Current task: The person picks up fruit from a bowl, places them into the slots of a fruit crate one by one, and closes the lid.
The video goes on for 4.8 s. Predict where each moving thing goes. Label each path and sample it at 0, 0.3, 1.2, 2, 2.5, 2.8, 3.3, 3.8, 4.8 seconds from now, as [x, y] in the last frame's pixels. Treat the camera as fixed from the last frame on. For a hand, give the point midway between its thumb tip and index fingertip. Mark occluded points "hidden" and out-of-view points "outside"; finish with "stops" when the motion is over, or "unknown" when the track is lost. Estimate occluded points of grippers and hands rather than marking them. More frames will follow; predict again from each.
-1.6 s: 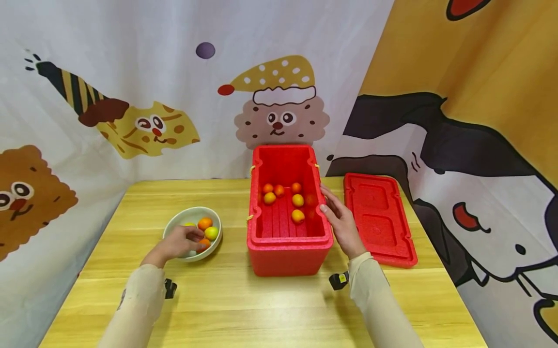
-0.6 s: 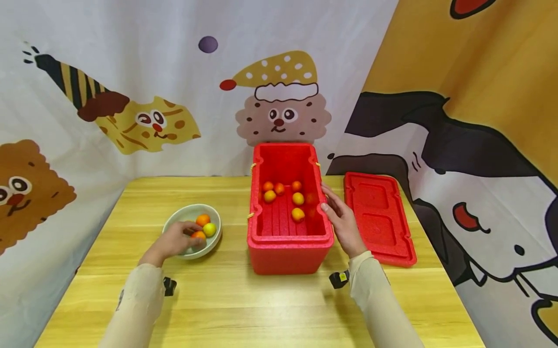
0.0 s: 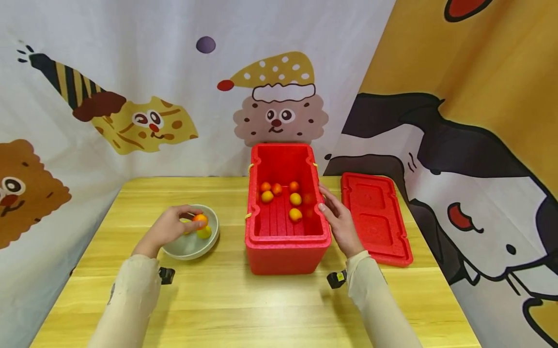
orange-red fruit: [201, 220] [200, 204] [216, 185] [249, 169] [263, 167] [273, 171] [292, 202] [268, 217] [268, 217]
left hand: [203, 219] [202, 203] [218, 183] [252, 168] [267, 166] [276, 170] [279, 171] [280, 173] [207, 187]

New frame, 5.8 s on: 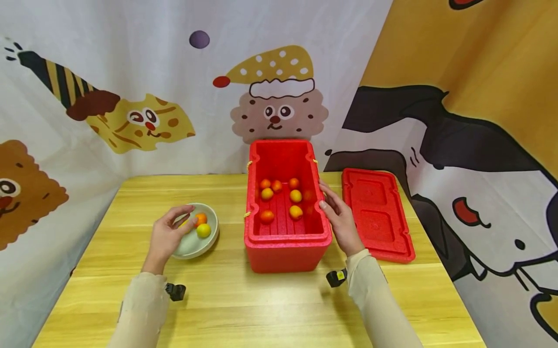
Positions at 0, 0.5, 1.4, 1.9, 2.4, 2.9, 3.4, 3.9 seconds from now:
yellow fruit: [203, 230] [203, 230] [204, 234] [203, 226] [200, 204] [210, 183] [219, 168] [239, 153]
left hand: [195, 213] [207, 226] [208, 234] [206, 227] [200, 203] [212, 182] [221, 167] [241, 152]

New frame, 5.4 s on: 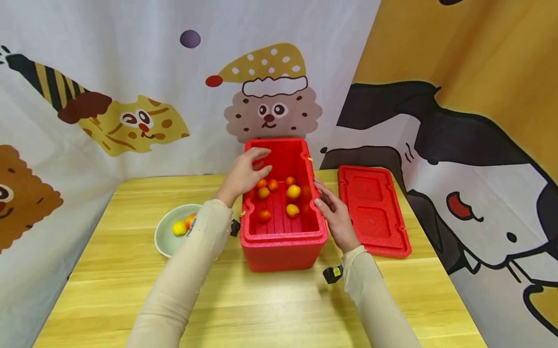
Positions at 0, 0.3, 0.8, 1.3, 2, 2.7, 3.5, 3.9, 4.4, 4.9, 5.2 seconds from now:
yellow fruit: [295, 190] [260, 203] stops
orange fruit: [190, 221] [190, 221] [190, 221] [190, 221] [190, 221] [190, 221] [199, 223] [200, 225] [197, 223] [187, 214] [185, 204]
left hand: [273, 160] [272, 161] [258, 159] [219, 165] [187, 192] [188, 211] [203, 223] [203, 225] [202, 222] [192, 212] [191, 202]

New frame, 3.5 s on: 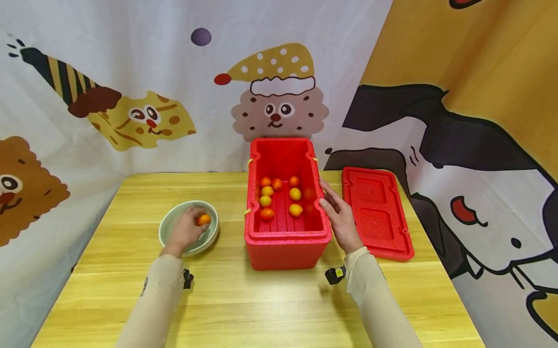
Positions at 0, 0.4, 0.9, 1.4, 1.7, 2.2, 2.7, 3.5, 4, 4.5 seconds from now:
orange fruit: [204, 219] [205, 222] [203, 220] [193, 210] [192, 200] [200, 182] [212, 168] [243, 152] [257, 151] [268, 154]
left hand: [207, 220] [207, 222] [206, 219] [197, 209] [196, 199] [204, 181] [217, 166] [249, 152] [262, 151] [273, 154]

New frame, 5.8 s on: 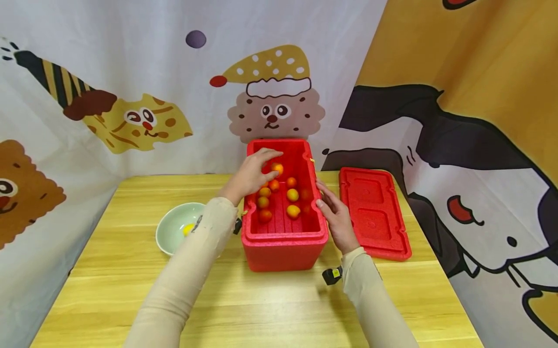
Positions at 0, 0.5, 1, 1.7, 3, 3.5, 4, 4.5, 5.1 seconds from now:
orange fruit: [277, 169] [280, 194] stops
yellow fruit: [188, 229] [188, 229] [188, 229] [188, 229] [191, 228] [192, 228] [193, 228] [191, 225] [196, 205]
left hand: [281, 164] [262, 164] [242, 166] [207, 189] [195, 224] [194, 229] [196, 229] [195, 224] [200, 205]

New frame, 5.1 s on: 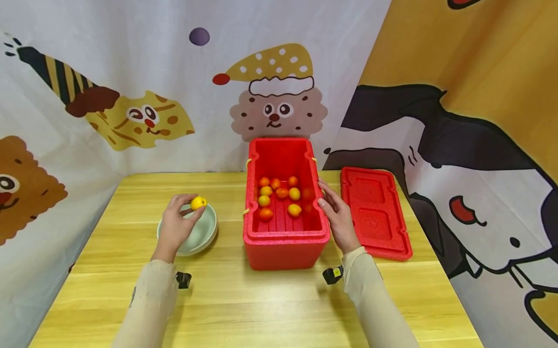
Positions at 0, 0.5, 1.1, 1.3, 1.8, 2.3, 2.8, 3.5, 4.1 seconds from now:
yellow fruit: [199, 203] [206, 187] [225, 168] [234, 164] [255, 160] [267, 161] [276, 164] [280, 168] [286, 228]
left hand: [201, 203] [209, 187] [228, 169] [237, 164] [259, 159] [271, 161] [281, 164] [284, 168] [285, 168]

